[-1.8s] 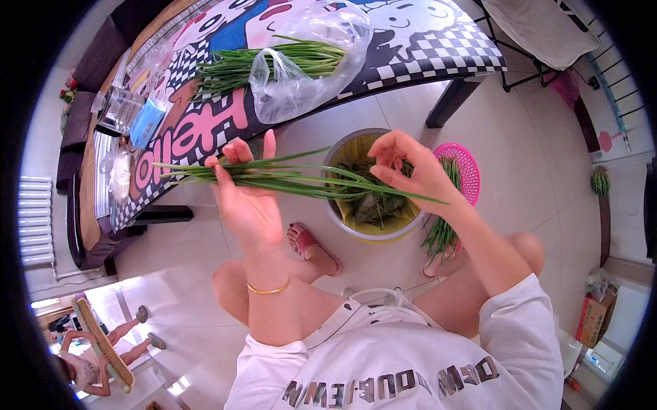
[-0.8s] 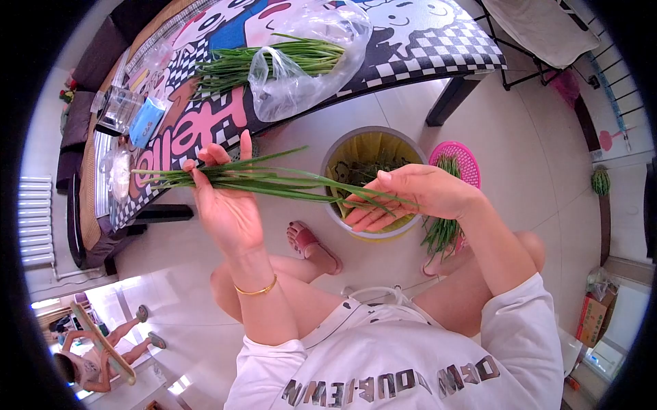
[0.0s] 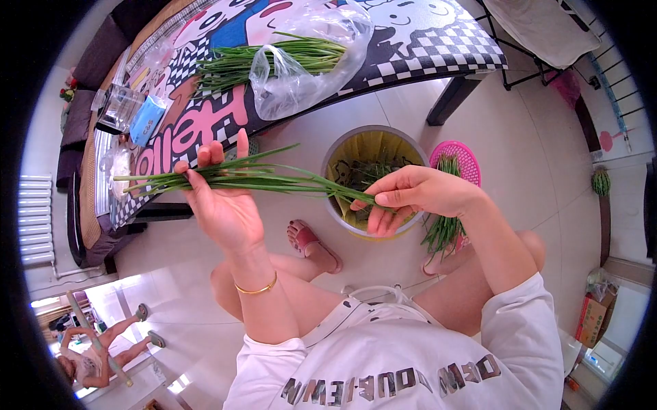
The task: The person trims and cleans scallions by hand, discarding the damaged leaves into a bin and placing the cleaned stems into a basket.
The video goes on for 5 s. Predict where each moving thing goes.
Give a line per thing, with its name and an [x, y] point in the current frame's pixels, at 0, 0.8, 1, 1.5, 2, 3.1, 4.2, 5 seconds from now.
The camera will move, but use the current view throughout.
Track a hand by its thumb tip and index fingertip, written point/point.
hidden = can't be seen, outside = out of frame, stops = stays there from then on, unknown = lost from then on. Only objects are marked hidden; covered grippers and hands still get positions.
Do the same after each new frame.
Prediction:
small bunch of scallions: [253, 180] [250, 188] [250, 187] [249, 186] [253, 184] [383, 194] [481, 194] [450, 208]
left hand: [189, 174]/[187, 165] [178, 180]/[181, 175] [186, 177]/[189, 170] [186, 177]/[190, 170] [193, 174]/[195, 163] [394, 188]/[405, 180] [430, 216]/[427, 191] [378, 178]/[373, 152]
right hand: [378, 197]/[363, 211] [376, 189]/[358, 199] [376, 183]/[363, 193] [386, 164]/[372, 159] [395, 163]/[394, 159] [393, 151]/[384, 156] [491, 151]/[487, 153] [453, 175]/[461, 166]

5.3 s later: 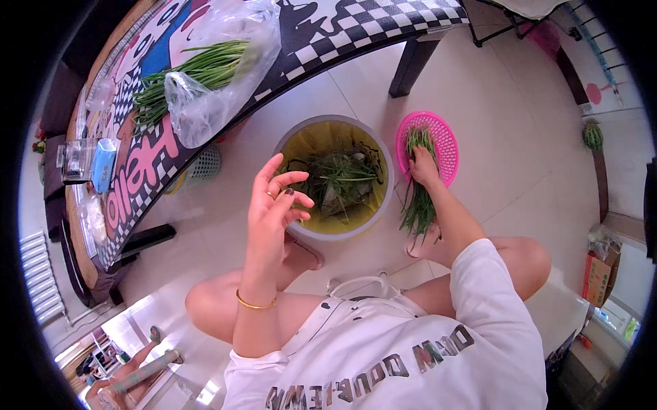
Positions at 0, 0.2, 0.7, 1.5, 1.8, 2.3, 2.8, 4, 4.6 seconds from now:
small bunch of scallions: hidden hidden hidden hidden hidden hidden [170, 78] [231, 171] [230, 165]
left hand: [292, 192]/[281, 158] [286, 198]/[274, 162] [229, 225]/[210, 181] [202, 228]/[186, 187] stops
right hand: [412, 159]/[416, 145] [416, 147]/[419, 139] [384, 119]/[370, 114] [212, 87]/[177, 84] [238, 138]/[207, 136] [225, 88]/[223, 74] [210, 47]/[218, 40] [315, 232]/[309, 213] [316, 226]/[315, 201]

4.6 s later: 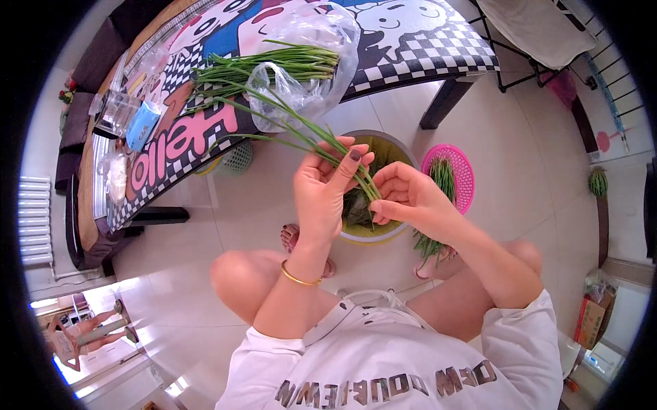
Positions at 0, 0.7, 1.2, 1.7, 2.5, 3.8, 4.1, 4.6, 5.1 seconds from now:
small bunch of scallions: [313, 140] [293, 131] [279, 133] [287, 132] [288, 132] [280, 130] [274, 134] [284, 136] [285, 139]
left hand: [354, 153]/[348, 141] [340, 147]/[333, 132] [308, 136]/[302, 121] [312, 139]/[309, 122] [318, 141]/[313, 122] [311, 143]/[315, 122] [300, 142]/[303, 123] [314, 139]/[315, 126] unknown
right hand: [377, 204]/[375, 187] [374, 189]/[375, 192] [379, 182]/[375, 177] [376, 180]/[373, 173] [374, 182]/[374, 175] [372, 182]/[372, 190] [372, 189]/[377, 184] [369, 188]/[373, 177] [367, 176]/[364, 177]

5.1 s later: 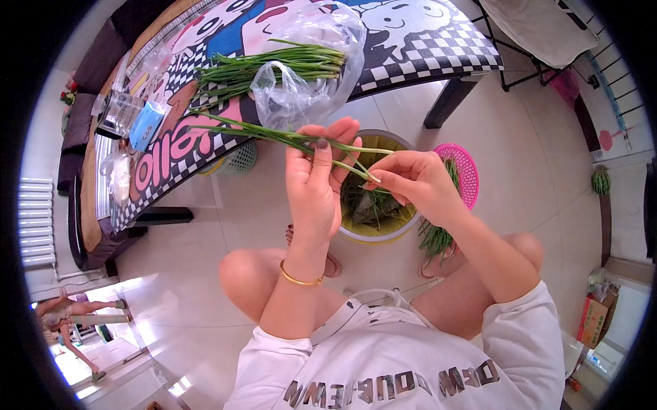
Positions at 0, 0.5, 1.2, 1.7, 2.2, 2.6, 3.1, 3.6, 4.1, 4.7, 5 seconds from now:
small bunch of scallions: [294, 138] [293, 139] [281, 141] [287, 141] [284, 142] [284, 138] [278, 128] [284, 129] [265, 140] [325, 138] [357, 136]
right hand: [376, 175]/[373, 176] [379, 175]/[382, 174] [378, 183]/[378, 173] [377, 183]/[381, 175] [382, 181]/[382, 175] [383, 179]/[386, 168] [389, 165]/[385, 152] [365, 182]/[368, 172] [384, 185]/[379, 177] [381, 152]/[369, 147] [373, 149]/[359, 150]

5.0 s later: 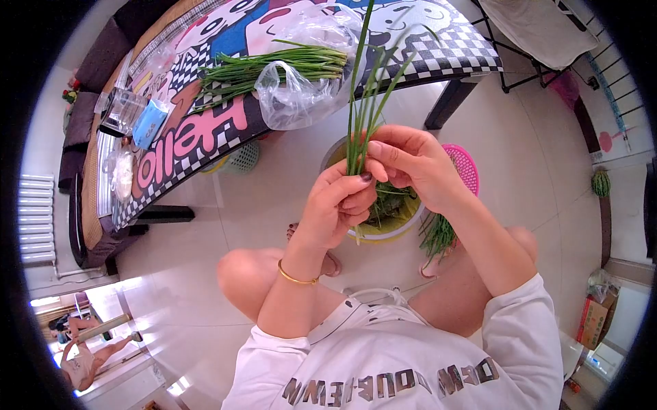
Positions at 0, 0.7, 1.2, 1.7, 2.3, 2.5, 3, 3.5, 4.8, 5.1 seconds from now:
small bunch of scallions: [359, 133] [357, 129] [347, 127] [354, 145] [358, 145] [359, 147] [337, 142] [389, 161] [421, 177] [417, 187]
left hand: [363, 177]/[376, 177] [360, 158]/[373, 165] [353, 164]/[363, 174] [356, 177]/[364, 187] [361, 178]/[370, 186] [358, 180]/[366, 191] [340, 176]/[351, 185] [376, 209]/[388, 221] [393, 240]/[397, 252] [392, 243]/[395, 255]
right hand: [375, 145]/[361, 147] [375, 145]/[375, 144] [381, 165]/[388, 160] [389, 164]/[383, 157] [373, 158]/[375, 148] [385, 146]/[389, 138] [395, 193]/[385, 179] [401, 125]/[375, 120] [425, 106]/[411, 121] [420, 111]/[400, 124]

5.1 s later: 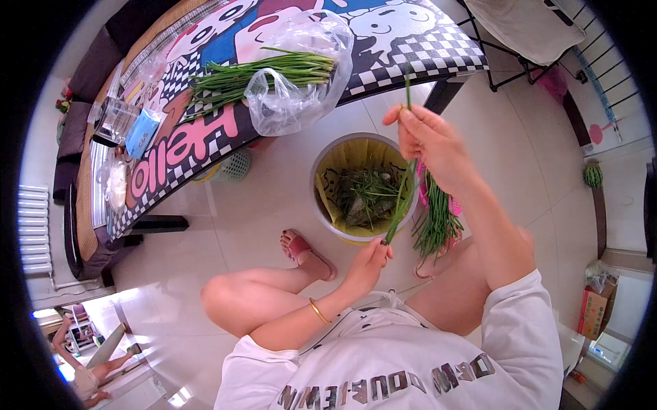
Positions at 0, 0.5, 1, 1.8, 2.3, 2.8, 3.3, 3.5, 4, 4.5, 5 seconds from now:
small bunch of scallions: [406, 187] [411, 228] [409, 227] [382, 175] [390, 168] [393, 175] [394, 235] [415, 239] [385, 181] [419, 185] [440, 207]
left hand: [385, 243]/[388, 256] [386, 262]/[388, 268] [386, 257]/[387, 264] [372, 235]/[380, 239] [373, 236]/[382, 243] [373, 238]/[381, 245] [385, 254]/[390, 263] [392, 269]/[395, 277] [382, 226]/[394, 220] [415, 214]/[416, 195] [412, 201]/[424, 179]
right hand: [405, 112]/[386, 125] [378, 166]/[365, 158] [379, 181]/[368, 181] [390, 140]/[368, 131] [399, 131]/[374, 124] [399, 129]/[387, 134] [379, 145]/[374, 141] [381, 165]/[378, 160] [439, 166]/[432, 153] [440, 210]/[441, 187] [437, 215]/[433, 201]

